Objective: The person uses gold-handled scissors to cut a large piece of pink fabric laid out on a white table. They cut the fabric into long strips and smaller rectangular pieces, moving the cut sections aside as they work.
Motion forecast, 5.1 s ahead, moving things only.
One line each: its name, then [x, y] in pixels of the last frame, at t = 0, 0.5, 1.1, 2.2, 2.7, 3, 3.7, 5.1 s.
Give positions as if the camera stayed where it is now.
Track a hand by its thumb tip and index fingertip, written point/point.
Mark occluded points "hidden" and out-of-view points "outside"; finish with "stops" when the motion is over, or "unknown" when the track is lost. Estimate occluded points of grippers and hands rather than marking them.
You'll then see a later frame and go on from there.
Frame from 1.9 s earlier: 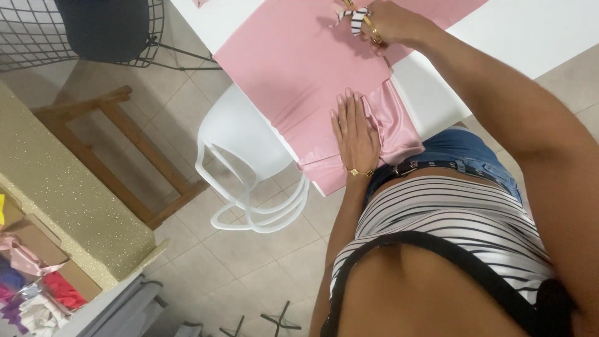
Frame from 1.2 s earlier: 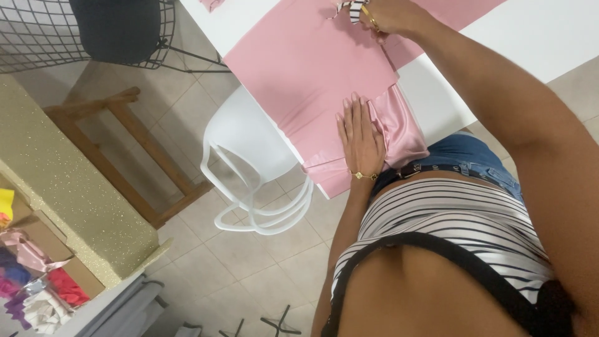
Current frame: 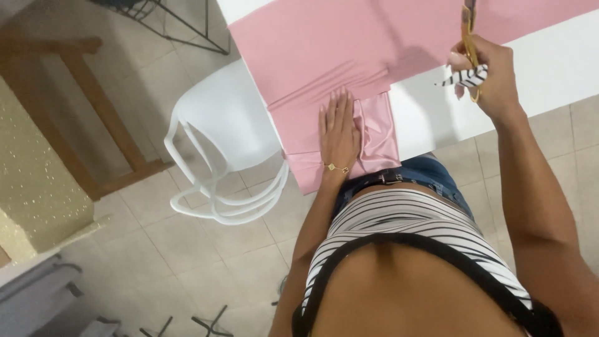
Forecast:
gold-handled scissors: [469, 42] outside outside outside outside outside outside outside
long pink fabric panel: [515, 14] [515, 14] outside outside outside outside outside outside
left hand: [353, 123]/[351, 95] [415, 98]/[421, 70] [486, 54]/[471, 35] outside [580, 47]/[529, 40] [558, 77]/[517, 79] outside/[593, 85] [590, 87]/[581, 84]
right hand: [447, 58]/[452, 68] outside outside outside outside outside outside outside

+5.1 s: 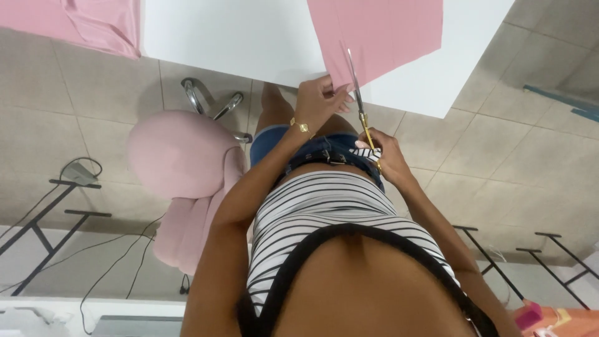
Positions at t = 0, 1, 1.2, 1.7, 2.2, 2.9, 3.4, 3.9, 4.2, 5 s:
gold-handled scissors: [362, 115] [360, 114] [360, 108] [360, 101] [359, 93] [354, 82] [351, 71] [351, 59] [349, 56] [345, 43]
long pink fabric panel: [376, 30] [363, 37] [358, 36] [344, 35] [327, 33] [312, 31] [290, 29] [276, 27] [272, 24] [214, 0]
left hand: [348, 89]/[349, 84] [344, 90]/[348, 90] [343, 91]/[348, 91] [344, 94]/[344, 99] [343, 95]/[343, 100] [342, 96]/[342, 102] [339, 97]/[341, 103] [338, 98]/[342, 101] [339, 100]/[340, 102] [338, 97]/[345, 92]
right hand: [352, 144]/[358, 144] [355, 139]/[359, 145] [353, 134]/[357, 141] [354, 129]/[361, 136] [352, 121]/[362, 132] [346, 109]/[358, 126] [347, 107]/[354, 118] [350, 101]/[356, 108] [351, 102]/[355, 107] [337, 78]/[346, 91]

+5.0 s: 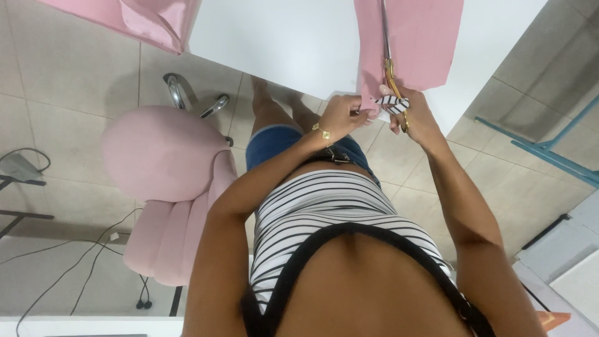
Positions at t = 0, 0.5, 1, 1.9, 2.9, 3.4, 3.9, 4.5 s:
gold-handled scissors: [387, 64] [388, 54] [388, 42] [388, 24] outside outside outside outside
narrow pink fabric strip: [371, 51] [372, 49] [371, 46] [369, 42] [372, 40] [372, 32] [365, 11] outside
left hand: [372, 112]/[377, 108] [372, 112]/[374, 112] [372, 115]/[372, 113] [375, 119]/[372, 119] [374, 118]/[364, 124] [378, 121]/[356, 121] stops
right hand: [377, 95]/[379, 107] [384, 96]/[376, 86] [388, 85]/[379, 86] [386, 71]/[380, 75] [384, 37]/[382, 44] [380, 22]/[381, 34] [377, 10]/[376, 30] [383, 1]/outside

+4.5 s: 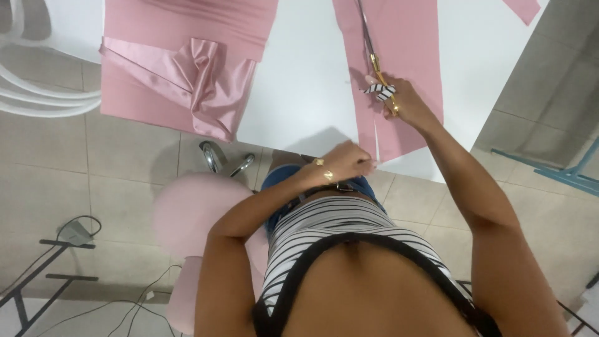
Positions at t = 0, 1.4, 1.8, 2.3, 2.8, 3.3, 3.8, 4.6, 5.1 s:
gold-handled scissors: [373, 61] [370, 37] [369, 36] [366, 19] [364, 9] outside outside outside outside
narrow pink fabric strip: [358, 70] outside stops
left hand: [375, 165]/[363, 177] [348, 72]/[359, 55] [346, 72]/[359, 55] [346, 73]/[358, 57] [346, 74]/[359, 55] [346, 74]/[358, 57] [345, 74]/[356, 59] [341, 69]/[356, 59] [344, 65]/[357, 56]
right hand: [373, 91]/[373, 78] [364, 77]/[367, 76] [361, 87]/[369, 74] [355, 75]/[362, 62] [355, 63]/[364, 50] [360, 34]/[363, 42] [360, 20]/[362, 25] outside outside

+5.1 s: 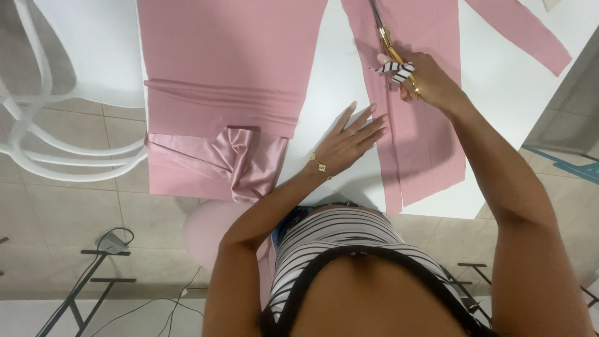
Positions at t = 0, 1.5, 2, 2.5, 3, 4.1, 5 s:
gold-handled scissors: [384, 35] [378, 3] outside outside outside [456, 225] [444, 256]
narrow pink fabric strip: [373, 82] [373, 82] [373, 82] [373, 82] [373, 82] [391, 161] [408, 200]
left hand: [372, 136]/[385, 130] [372, 135]/[389, 128] [375, 136]/[390, 128] [376, 136]/[391, 128] [375, 137]/[390, 128] [374, 158]/[374, 148] [413, 205]/[410, 200]
right hand: [388, 52]/[378, 65] [381, 11]/[366, 25] [366, 19]/[359, 10] [377, 41]/[370, 11] [374, 30]/[377, 29] [442, 240]/[442, 243] [450, 278]/[444, 273]

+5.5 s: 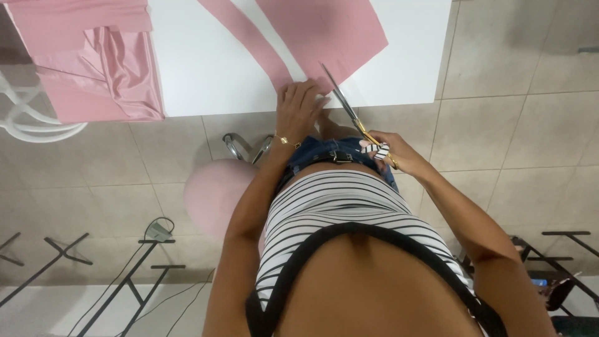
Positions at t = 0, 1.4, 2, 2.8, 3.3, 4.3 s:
gold-handled scissors: [358, 124] [352, 106] [354, 107] [359, 110] [356, 106] [350, 100]
right hand: [363, 154]/[365, 153] [357, 134]/[361, 141] [354, 132]/[364, 142] [358, 135]/[372, 145] [356, 131]/[368, 141] [354, 132]/[359, 135]

